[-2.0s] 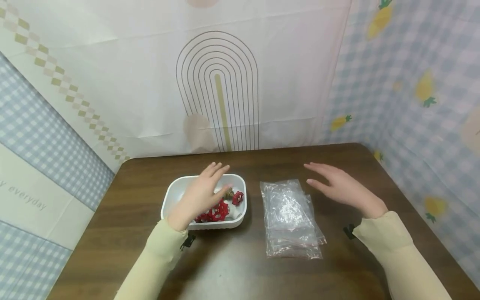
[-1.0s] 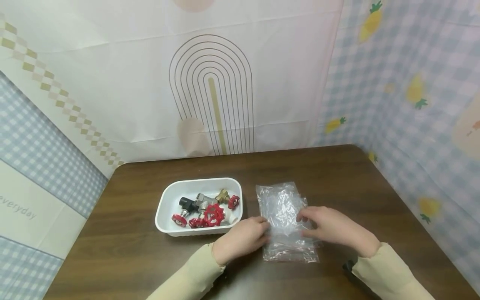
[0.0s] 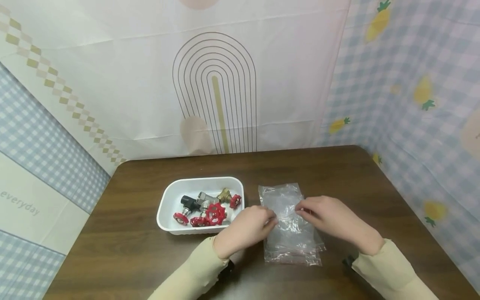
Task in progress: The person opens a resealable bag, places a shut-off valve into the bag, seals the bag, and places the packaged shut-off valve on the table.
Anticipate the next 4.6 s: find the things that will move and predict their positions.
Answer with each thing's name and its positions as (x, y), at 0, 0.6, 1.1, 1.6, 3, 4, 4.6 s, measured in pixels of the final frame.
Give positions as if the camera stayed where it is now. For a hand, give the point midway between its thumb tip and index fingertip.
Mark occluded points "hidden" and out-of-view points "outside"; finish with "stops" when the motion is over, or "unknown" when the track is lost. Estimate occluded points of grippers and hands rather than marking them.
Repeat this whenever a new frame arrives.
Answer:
clear resealable bag: (284, 210) (284, 207) (284, 203) (280, 189) (283, 185) (292, 191) (291, 192)
left hand: (277, 222) (277, 209) (278, 206) (281, 195) (267, 197) (244, 179) (237, 190)
right hand: (299, 214) (294, 207) (289, 199) (293, 194) (299, 183) (301, 187) (300, 188)

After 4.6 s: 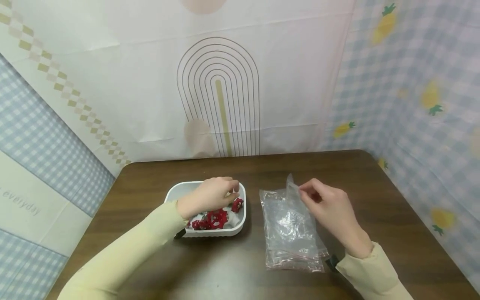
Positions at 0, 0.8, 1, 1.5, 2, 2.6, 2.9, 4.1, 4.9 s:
clear resealable bag: (294, 196) (294, 196) (294, 196) (290, 198) (289, 199) (286, 199) (284, 199) (283, 200) (280, 203)
brass shut-off valve with red handwheel: (236, 204) (239, 204) (239, 204) (233, 202) (226, 179) (250, 192) (280, 218) (282, 224) (279, 221)
left hand: (239, 193) (241, 205) (240, 205) (234, 200) (228, 173) (247, 187) (273, 211) (284, 216) (280, 211)
right hand: (303, 192) (303, 194) (302, 194) (299, 196) (298, 199) (294, 199) (290, 199) (288, 201) (283, 204)

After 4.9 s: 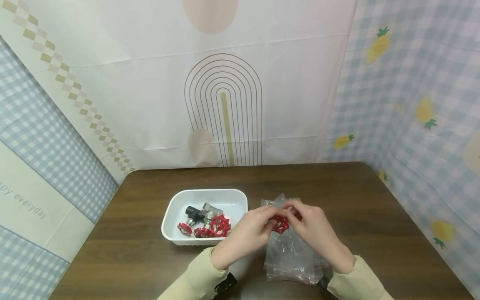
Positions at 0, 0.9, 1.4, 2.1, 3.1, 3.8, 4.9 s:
clear resealable bag: (281, 211) (278, 212) (280, 221) (281, 225) (282, 220) (285, 220) (285, 236)
brass shut-off valve with red handwheel: (281, 222) (278, 220) (280, 224) hidden (281, 217) (284, 229) (282, 240)
left hand: (282, 218) (278, 217) (281, 220) (282, 226) (279, 222) (288, 221) (288, 229)
right hand: (285, 211) (280, 211) (279, 213) (281, 218) (287, 208) (287, 204) (288, 230)

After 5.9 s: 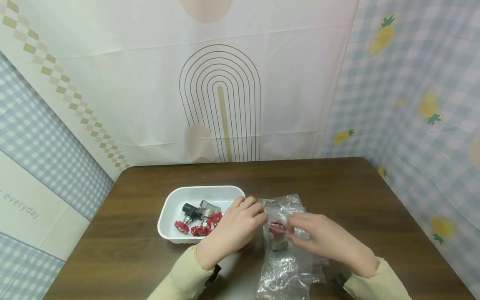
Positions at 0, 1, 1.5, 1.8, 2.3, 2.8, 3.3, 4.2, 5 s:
right hand: (289, 235) (297, 229) (296, 227) (293, 223) (276, 228) (274, 227) (271, 228) (274, 227) (285, 228)

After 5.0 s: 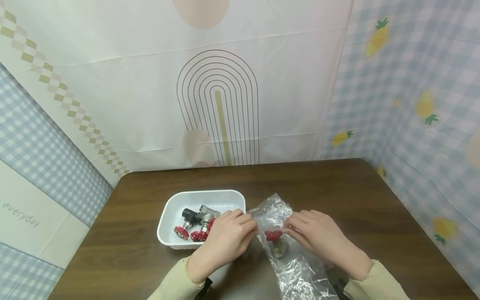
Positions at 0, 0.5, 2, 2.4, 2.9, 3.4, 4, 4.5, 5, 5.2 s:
clear resealable bag: (276, 242) (276, 241) (276, 240) (282, 220) (321, 193) (336, 199) (341, 221) (341, 226) (346, 216) (347, 216)
brass shut-off valve with red handwheel: (276, 242) (276, 241) (276, 241) (281, 222) (320, 195) (335, 200) (344, 220) (343, 223) (348, 213) (349, 213)
left hand: (258, 230) (258, 230) (258, 227) (271, 203) (309, 181) (328, 191) (338, 230) (330, 237) (339, 229) (340, 228)
right hand: (285, 231) (295, 234) (294, 232) (306, 211) (341, 183) (360, 191) (367, 230) (359, 240) (360, 226) (361, 228)

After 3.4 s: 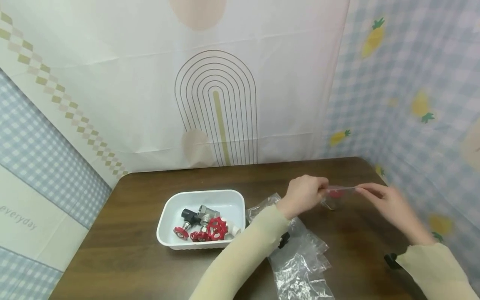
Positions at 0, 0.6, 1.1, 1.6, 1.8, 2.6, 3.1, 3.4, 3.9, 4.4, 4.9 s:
clear resealable bag: (335, 197) (339, 220) (339, 224) (344, 215) (345, 214) (342, 211) stops
brass shut-off valve with red handwheel: (333, 198) (343, 219) (342, 222) (347, 211) (347, 212) (345, 208) stops
clear resealable bag: (301, 278) (301, 278) (301, 278) (301, 278) (301, 278) (301, 278) (301, 278) (303, 277) (301, 277) (300, 273) (305, 237)
left hand: (327, 190) (337, 228) (329, 236) (338, 227) (338, 227) (312, 231) (290, 276) outside outside outside (293, 253)
right hand: (358, 190) (365, 228) (357, 239) (359, 225) (359, 226) (350, 226) (317, 260) (309, 294) outside outside (310, 252)

